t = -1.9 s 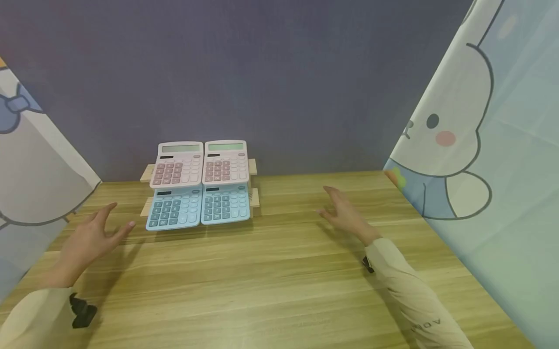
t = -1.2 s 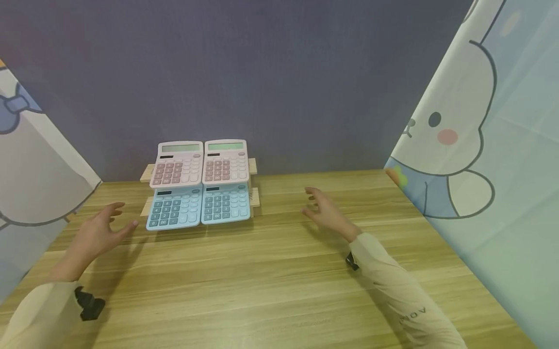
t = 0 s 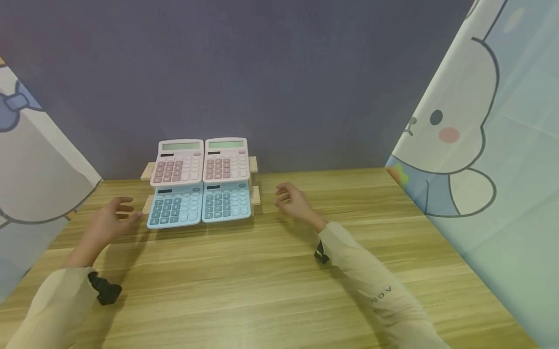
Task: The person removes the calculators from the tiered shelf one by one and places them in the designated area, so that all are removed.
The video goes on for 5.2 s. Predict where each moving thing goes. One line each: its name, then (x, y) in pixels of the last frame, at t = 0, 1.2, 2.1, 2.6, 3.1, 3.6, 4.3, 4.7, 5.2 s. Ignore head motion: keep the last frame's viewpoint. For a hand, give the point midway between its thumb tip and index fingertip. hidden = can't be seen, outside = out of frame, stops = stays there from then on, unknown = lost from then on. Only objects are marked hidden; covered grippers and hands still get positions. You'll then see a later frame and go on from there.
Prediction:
left hand: (127, 208) (136, 205) stops
right hand: (273, 197) (256, 196) stops

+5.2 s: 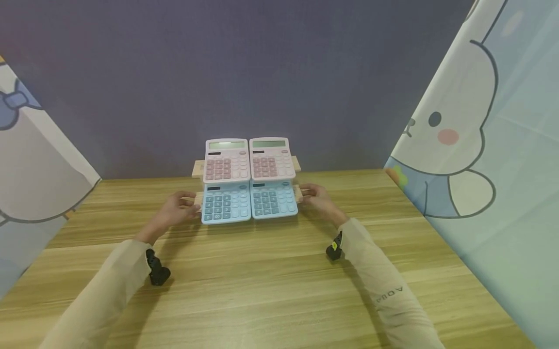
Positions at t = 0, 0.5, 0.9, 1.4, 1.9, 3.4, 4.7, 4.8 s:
two-tier wooden shelf: (249, 182) (244, 183) (239, 183) (236, 183) (234, 183) (224, 178) stops
right hand: (300, 195) (300, 195) (300, 195) (300, 195) (300, 195) (301, 175) (292, 172) (292, 171)

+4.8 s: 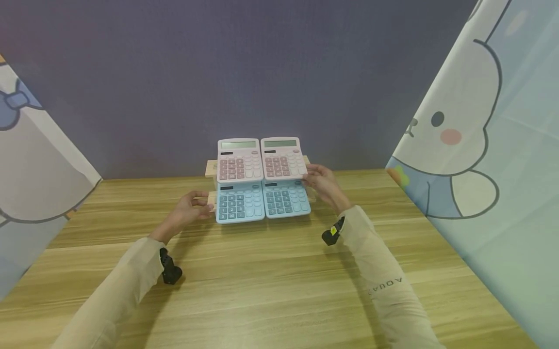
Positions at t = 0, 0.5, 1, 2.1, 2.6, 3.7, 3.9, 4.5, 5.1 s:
pink calculator: (284, 159) (284, 159) (284, 160) (287, 159) (295, 158) (314, 158) (318, 158) (328, 157) (332, 162)
right hand: (305, 171) (304, 171) (305, 171) (309, 171) (317, 171) (338, 173) (342, 173) (353, 173) (357, 177)

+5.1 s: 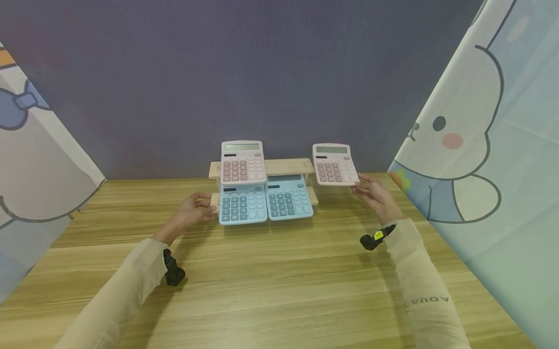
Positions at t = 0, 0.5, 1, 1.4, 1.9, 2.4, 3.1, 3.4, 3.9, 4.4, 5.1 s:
pink calculator: (335, 165) (335, 171) (335, 176) (334, 180) (333, 185) (332, 187) stops
right hand: (359, 180) (360, 184) (358, 190) (358, 194) (356, 199) (355, 199) (354, 201) stops

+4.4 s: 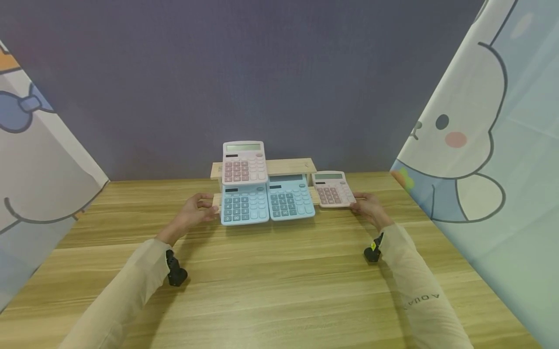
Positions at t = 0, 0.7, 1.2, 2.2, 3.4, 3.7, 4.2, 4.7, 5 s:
right hand: (355, 202) (355, 203) (356, 204) (358, 197) (331, 192) (323, 190) (309, 189) (297, 185) (289, 185)

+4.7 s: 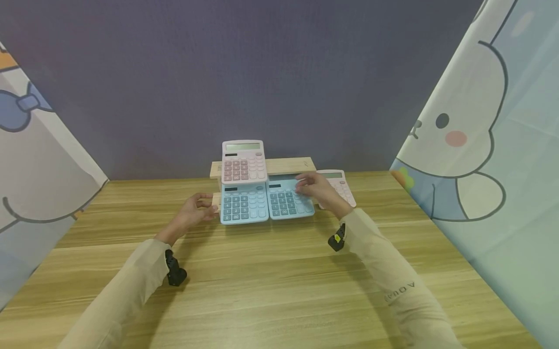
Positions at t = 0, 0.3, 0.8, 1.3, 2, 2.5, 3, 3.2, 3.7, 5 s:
right hand: (296, 184) (288, 184) (278, 183) (267, 182) (262, 175) (261, 174) (261, 174) (261, 174) (262, 174) (270, 174)

